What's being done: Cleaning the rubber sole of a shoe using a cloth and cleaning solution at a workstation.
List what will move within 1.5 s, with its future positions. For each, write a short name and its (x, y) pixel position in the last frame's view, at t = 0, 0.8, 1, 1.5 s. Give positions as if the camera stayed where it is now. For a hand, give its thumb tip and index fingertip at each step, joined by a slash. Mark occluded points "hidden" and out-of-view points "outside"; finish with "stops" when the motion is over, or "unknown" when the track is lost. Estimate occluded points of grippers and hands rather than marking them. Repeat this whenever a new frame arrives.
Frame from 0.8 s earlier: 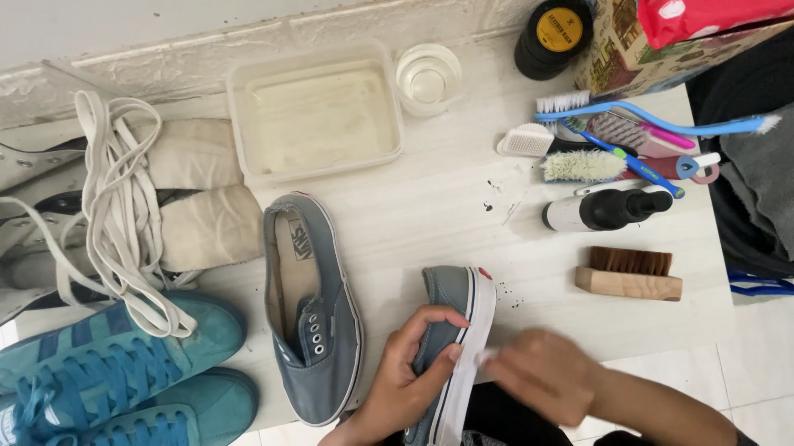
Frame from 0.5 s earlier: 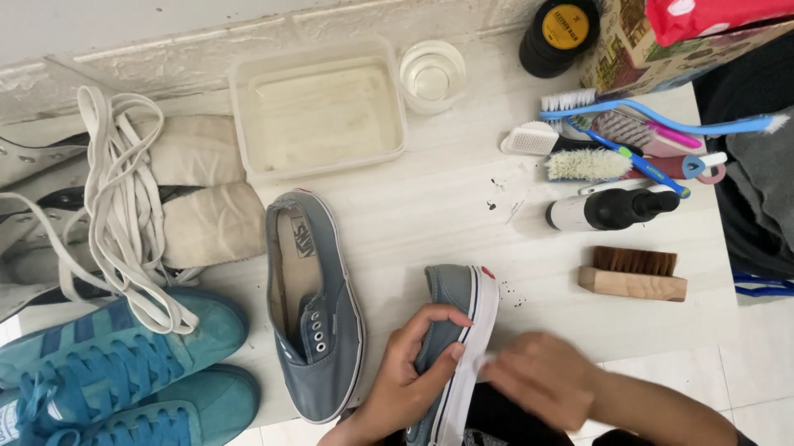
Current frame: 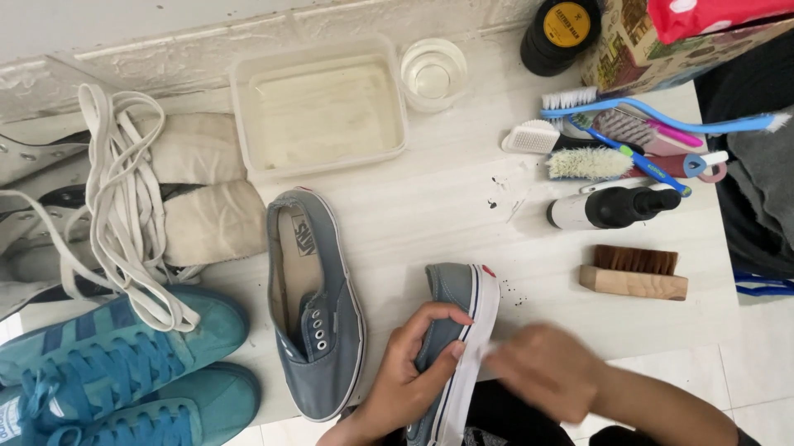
small white cleaning cloth: (489, 349) (487, 356) (492, 335) (492, 331)
right hand: (498, 383)/(500, 379) (496, 388)/(482, 376) (507, 375)/(507, 362) (503, 354)/(519, 358)

